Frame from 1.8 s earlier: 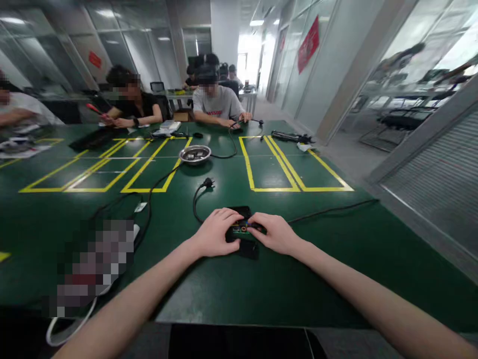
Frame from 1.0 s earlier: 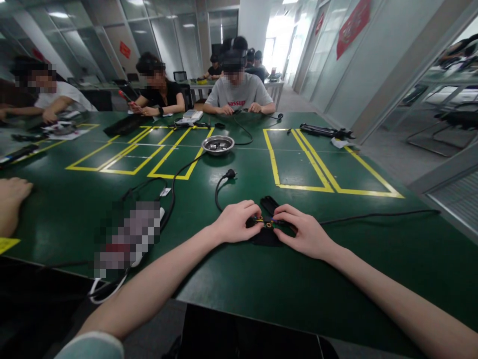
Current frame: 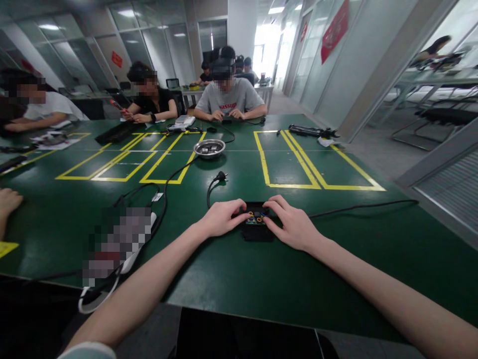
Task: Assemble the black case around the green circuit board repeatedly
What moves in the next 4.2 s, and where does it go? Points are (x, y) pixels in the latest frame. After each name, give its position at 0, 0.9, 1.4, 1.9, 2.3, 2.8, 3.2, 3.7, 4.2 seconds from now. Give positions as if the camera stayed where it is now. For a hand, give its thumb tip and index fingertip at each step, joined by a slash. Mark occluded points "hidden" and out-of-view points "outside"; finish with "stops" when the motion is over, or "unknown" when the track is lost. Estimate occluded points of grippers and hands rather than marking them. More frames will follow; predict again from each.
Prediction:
black case top half: (255, 206) (255, 206) (255, 206) (255, 206) (257, 208) (257, 210) (257, 213) (259, 220) (258, 221)
left hand: (248, 215)/(244, 214) (239, 222)/(239, 225) (238, 224)/(241, 228) (242, 210)/(241, 211) (243, 210)/(242, 211) (243, 212)/(239, 212) (239, 215)/(239, 216) (247, 230)/(248, 217) (244, 232)/(246, 220)
right hand: (265, 217)/(262, 209) (271, 222)/(269, 223) (273, 226)/(273, 231) (264, 210)/(262, 208) (265, 213)/(261, 204) (265, 214)/(262, 205) (267, 215)/(267, 214) (265, 224)/(264, 222) (262, 234)/(256, 221)

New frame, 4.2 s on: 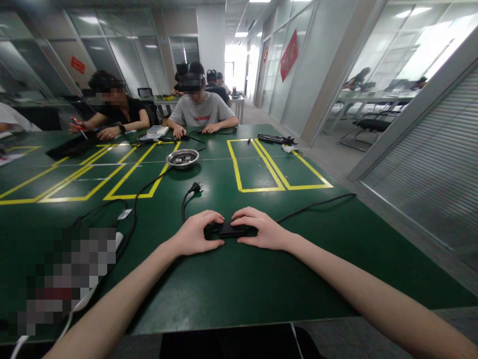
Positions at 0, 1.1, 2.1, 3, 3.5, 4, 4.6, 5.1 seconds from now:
black case bottom half: (231, 235) (233, 231) (230, 235) (230, 229) (297, 173) (312, 178) (310, 182) (308, 185)
black case top half: (230, 228) (232, 224) (230, 228) (231, 223) (297, 169) (312, 174) (310, 178) (309, 181)
left hand: (220, 241)/(222, 229) (232, 234)/(227, 223) (234, 239)/(230, 226) (229, 228)/(230, 217) (225, 231)/(232, 222) (225, 233)/(231, 227) stops
right hand: (238, 240)/(231, 228) (234, 234)/(231, 221) (236, 229)/(235, 224) (236, 234)/(226, 221) (292, 174)/(298, 166) (306, 178)/(316, 174) (306, 180)/(313, 177) (297, 184)/(303, 183)

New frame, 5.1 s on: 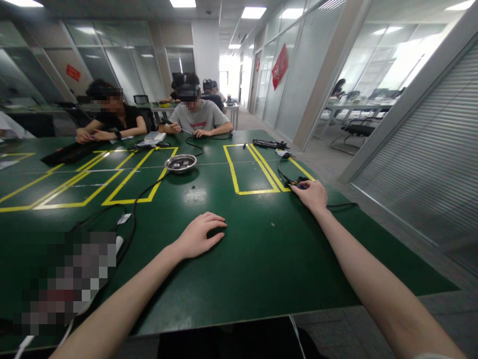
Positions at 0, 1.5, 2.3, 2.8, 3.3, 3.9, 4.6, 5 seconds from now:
green circuit board with power cord: hidden (239, 225) (233, 227) (233, 227) (235, 224) (229, 223) (228, 219) (229, 232)
black case bottom half: (302, 186) (232, 237) stops
black case top half: (302, 183) (230, 210) stops
left hand: (223, 234)/(228, 230) (227, 241)/(232, 223) (227, 245)/(232, 217) (220, 242)/(232, 222) (222, 234)/(228, 223) (226, 229)/(227, 217) (211, 224)/(213, 224) (211, 237)/(210, 239)
right hand: (291, 186)/(297, 185) (238, 232)/(237, 222) (231, 235)/(231, 226) (236, 244)/(226, 226) (247, 227)/(246, 227) (241, 224)/(237, 225) (241, 219)/(235, 219) (242, 235)/(237, 236)

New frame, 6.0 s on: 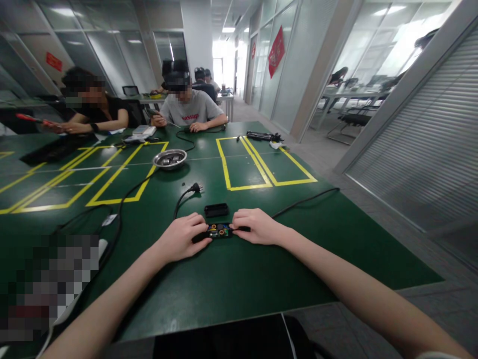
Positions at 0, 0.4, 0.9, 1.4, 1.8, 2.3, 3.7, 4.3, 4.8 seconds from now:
black case bottom half: (220, 235) (219, 233) (219, 233) (219, 233) (219, 233) (219, 232) (221, 234) (231, 239) (223, 233)
black case top half: (217, 209) (217, 212) (216, 216) (215, 221) (216, 223) (217, 226) (220, 229) (228, 235) (221, 228)
left hand: (209, 238)/(207, 236) (204, 215)/(206, 211) (208, 220)/(204, 218) (207, 224)/(206, 221) (206, 221)/(209, 220) (211, 230)/(214, 223) (223, 235)/(220, 230) (227, 243)/(231, 230) (222, 235)/(219, 227)
right hand: (234, 232)/(234, 234) (231, 210)/(228, 210) (229, 214)/(227, 208) (230, 224)/(225, 218) (229, 226)/(226, 220) (225, 231)/(223, 223) (223, 234)/(220, 226) (228, 218)/(232, 222) (226, 234)/(222, 224)

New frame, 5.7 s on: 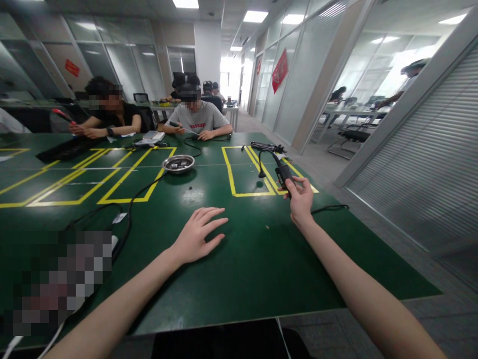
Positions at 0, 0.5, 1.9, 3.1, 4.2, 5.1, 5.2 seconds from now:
green circuit board with power cord: hidden hidden hidden (299, 187) (231, 225) (226, 229) (226, 228)
black case bottom half: (285, 178) (283, 191) (291, 186) hidden (232, 243) stops
black case top half: (284, 175) (283, 187) (291, 183) hidden (223, 214) stops
left hand: (220, 233)/(230, 221) (220, 237)/(228, 229) (220, 237)/(227, 231) (220, 239)/(226, 236) (222, 247)/(227, 215) (222, 238)/(225, 217) (221, 237)/(225, 217)
right hand: (285, 178)/(290, 180) (278, 192)/(280, 188) (288, 188)/(295, 183) (294, 188)/(299, 184) (233, 230)/(243, 222) (235, 229)/(236, 227) (234, 227)/(236, 227)

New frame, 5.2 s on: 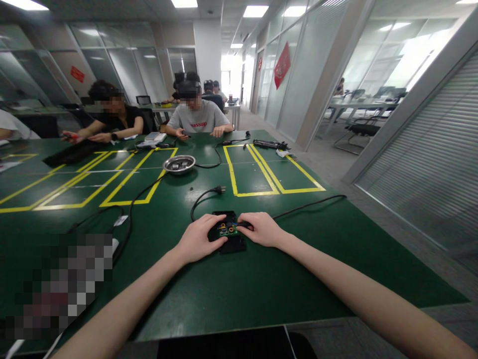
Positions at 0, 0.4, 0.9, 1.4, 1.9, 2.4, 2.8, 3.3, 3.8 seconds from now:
green circuit board with power cord: (229, 229) (227, 228) (227, 231) (229, 239) (230, 240) (228, 235) stops
left hand: (224, 238)/(227, 218) (222, 233)/(223, 218) (211, 235)/(212, 238) (213, 245)/(218, 244) (216, 242)/(217, 243) (214, 235)/(216, 241) (209, 221)/(211, 221) (214, 227)/(214, 229) (215, 225)/(217, 220)
right hand: (237, 229)/(239, 228) (237, 227)/(238, 227) (240, 230)/(238, 228) (244, 239)/(248, 243) (246, 239)/(245, 240) (243, 236)/(242, 238) (237, 221)/(233, 214) (236, 224)/(239, 221) (238, 228)/(234, 219)

